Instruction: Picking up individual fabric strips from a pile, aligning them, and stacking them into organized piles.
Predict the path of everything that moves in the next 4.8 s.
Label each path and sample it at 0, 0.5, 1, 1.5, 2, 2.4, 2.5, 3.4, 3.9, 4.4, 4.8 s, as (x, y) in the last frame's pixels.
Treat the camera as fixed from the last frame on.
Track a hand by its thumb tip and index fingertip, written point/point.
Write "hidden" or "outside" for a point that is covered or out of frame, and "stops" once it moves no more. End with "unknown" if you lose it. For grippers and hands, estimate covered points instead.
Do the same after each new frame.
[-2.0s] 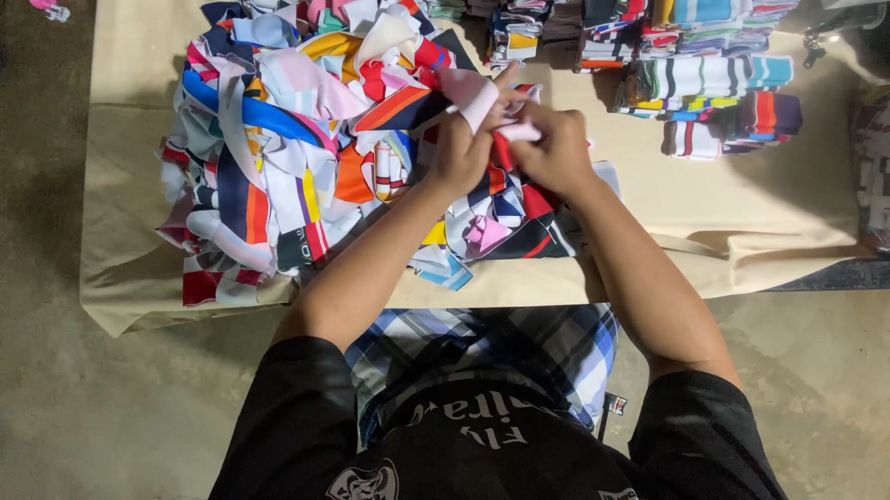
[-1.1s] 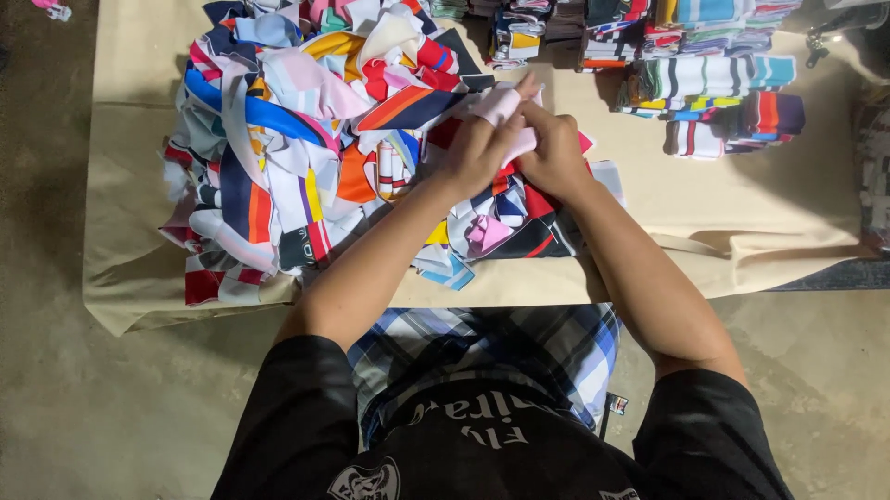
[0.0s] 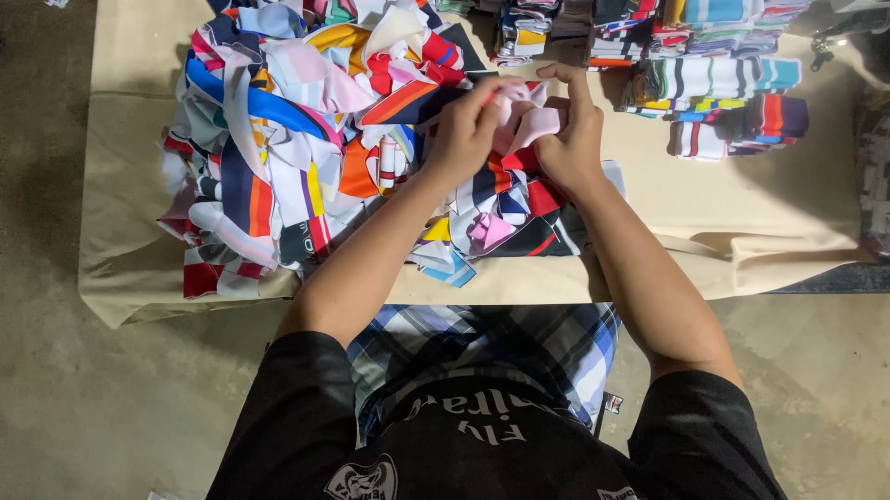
red and pale pink fabric strip: (521, 117) (523, 122) (497, 98) (492, 103) (498, 93) (535, 94) (518, 103) (505, 107) (521, 109) (500, 98) (502, 93)
left hand: (500, 107)/(518, 83) (533, 148)/(532, 100) (478, 100)/(475, 72) (474, 93)/(473, 67) (481, 98)/(478, 75) (511, 111)/(507, 99) (505, 115)/(512, 93) (487, 89)/(485, 75) (483, 109)/(504, 95) (475, 86)/(477, 65) (477, 88)/(483, 61)
right hand: (536, 127)/(541, 76) (555, 135)/(545, 78) (505, 125)/(517, 97) (507, 130)/(515, 146) (526, 117)/(525, 140) (569, 74)/(571, 80) (550, 93)/(551, 112) (525, 122)/(519, 114) (572, 132)/(539, 100) (532, 133)/(524, 106) (538, 114)/(536, 105)

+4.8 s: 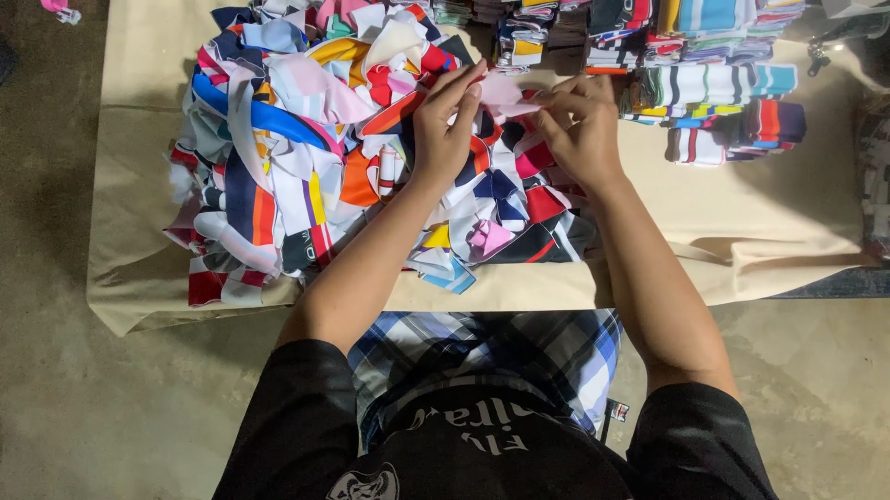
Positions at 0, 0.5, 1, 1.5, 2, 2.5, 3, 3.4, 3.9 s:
red and pale pink fabric strip: (503, 96) (515, 117) (520, 118) (517, 117) (491, 93) (501, 86) (481, 98) (482, 87) (484, 71)
left hand: (478, 92)/(484, 65) (490, 99)/(491, 88) (497, 98)/(489, 97) (501, 101)/(509, 96) (457, 72)/(460, 71) (408, 58)/(409, 50) (385, 58)/(389, 50) (386, 59)/(387, 48) (390, 57)/(391, 43)
right hand: (539, 117)/(537, 108) (528, 110)/(527, 125) (528, 102)/(514, 103) (523, 104)/(523, 108) (519, 113)/(523, 118) (588, 95)/(594, 115) (555, 130)/(563, 145) (567, 120)/(589, 119) (580, 85)/(576, 87)

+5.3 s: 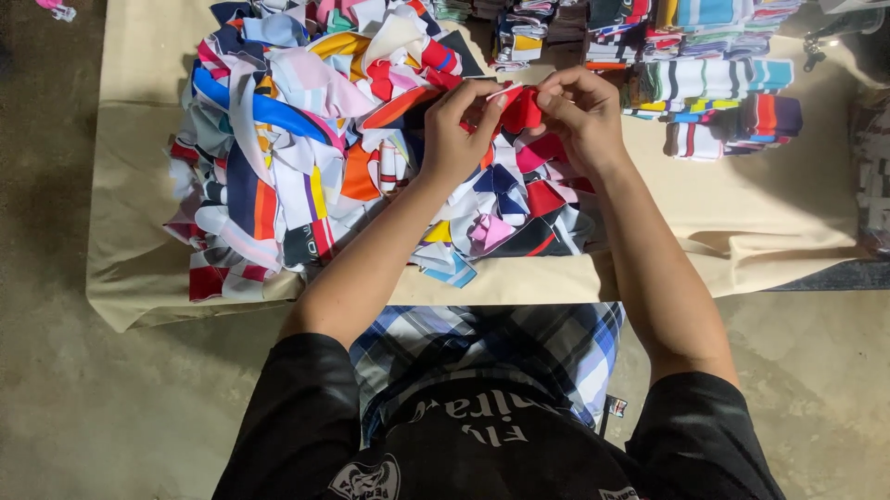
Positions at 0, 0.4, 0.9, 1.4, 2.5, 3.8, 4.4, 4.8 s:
left hand: (504, 102)/(501, 93) (510, 108)/(510, 95) (505, 114)/(512, 95) (510, 106)/(511, 99) (501, 107)/(504, 87) (518, 119)/(515, 108) (490, 93)/(491, 85) (487, 112)/(492, 96)
right hand: (542, 97)/(543, 89) (535, 99)/(542, 92) (530, 100)/(544, 96) (525, 106)/(525, 93) (526, 101)/(526, 96) (531, 107)/(529, 92) (514, 130)/(517, 121) (542, 116)/(536, 102)

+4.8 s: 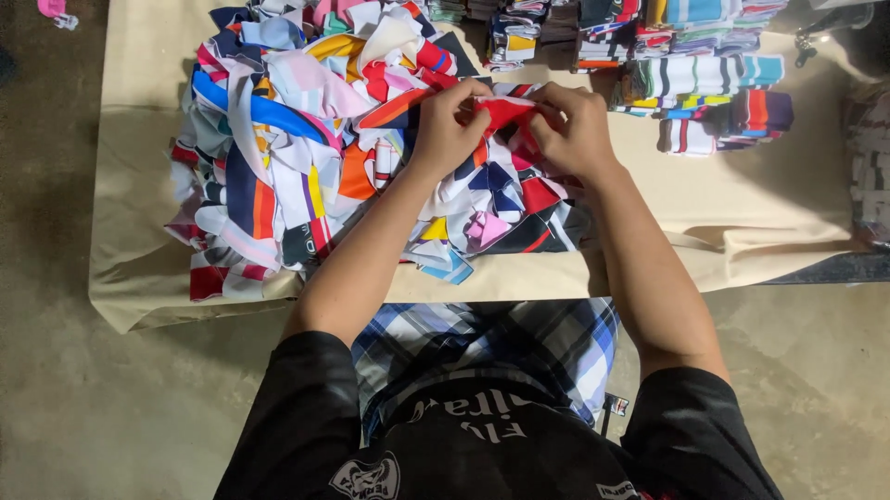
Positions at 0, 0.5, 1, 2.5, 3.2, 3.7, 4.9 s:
red and pale pink fabric strip: (508, 114) (514, 129) (517, 126) (527, 114) (527, 102) (512, 123) (501, 129)
left hand: (486, 114)/(491, 99) (506, 127)/(507, 122) (499, 128)/(508, 114) (491, 118)/(506, 114) (487, 123)/(508, 112) (502, 102)/(500, 128) (502, 107)/(507, 128)
right hand: (540, 118)/(534, 105) (540, 137)/(527, 112) (548, 122)/(531, 107) (562, 105)/(545, 102) (548, 89)/(553, 81) (507, 140)/(514, 122) (496, 136)/(501, 117)

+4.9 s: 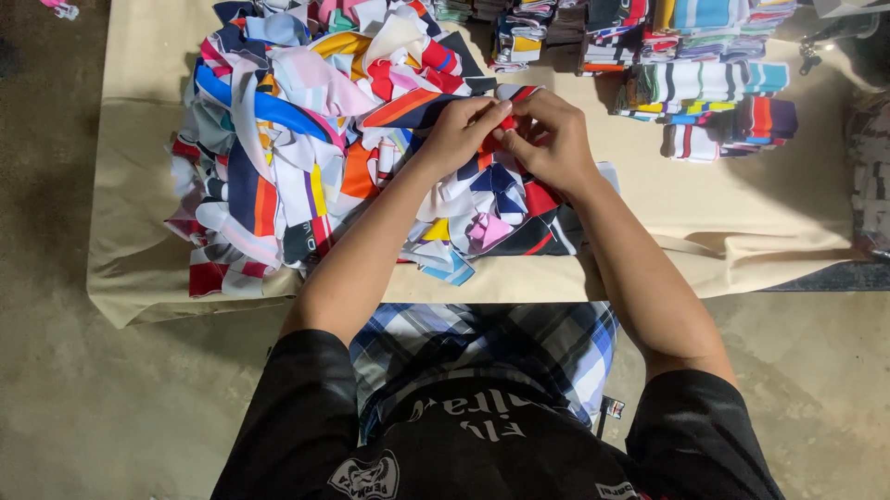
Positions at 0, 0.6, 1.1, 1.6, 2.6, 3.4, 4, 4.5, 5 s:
left hand: (505, 106)/(509, 127) (511, 122)/(512, 115) (513, 119)/(514, 114) (507, 115)/(506, 110) stops
right hand: (499, 135)/(503, 116) (517, 120)/(521, 102) (520, 118)/(522, 109) (517, 114)/(516, 114) (516, 127)/(513, 128) (521, 119)/(525, 127) stops

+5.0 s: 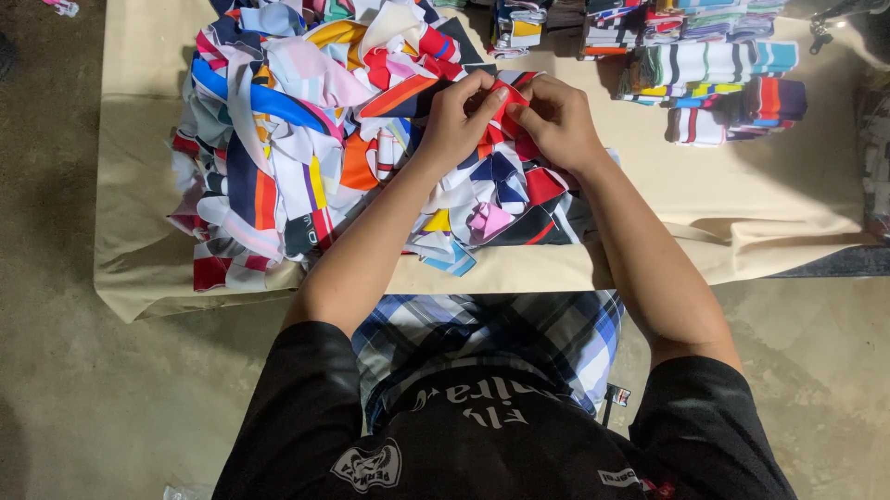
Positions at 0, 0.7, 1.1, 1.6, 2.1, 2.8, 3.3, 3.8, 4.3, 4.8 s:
left hand: (502, 95)/(499, 101) (503, 94)/(500, 101) (503, 94)/(500, 101) (504, 94)/(501, 101) (504, 94)/(501, 100) (504, 105)/(510, 104) (504, 103)/(505, 101) (508, 111)/(508, 108) (510, 115)/(510, 107) (492, 131)/(514, 105)
right hand: (512, 109)/(517, 116) (513, 109)/(517, 116) (514, 105)/(519, 116) (512, 105)/(518, 115) (512, 104)/(517, 114) (529, 113)/(523, 104) (530, 113)/(526, 104) (534, 114)/(531, 103) (533, 117)/(528, 111) (527, 120)/(525, 117)

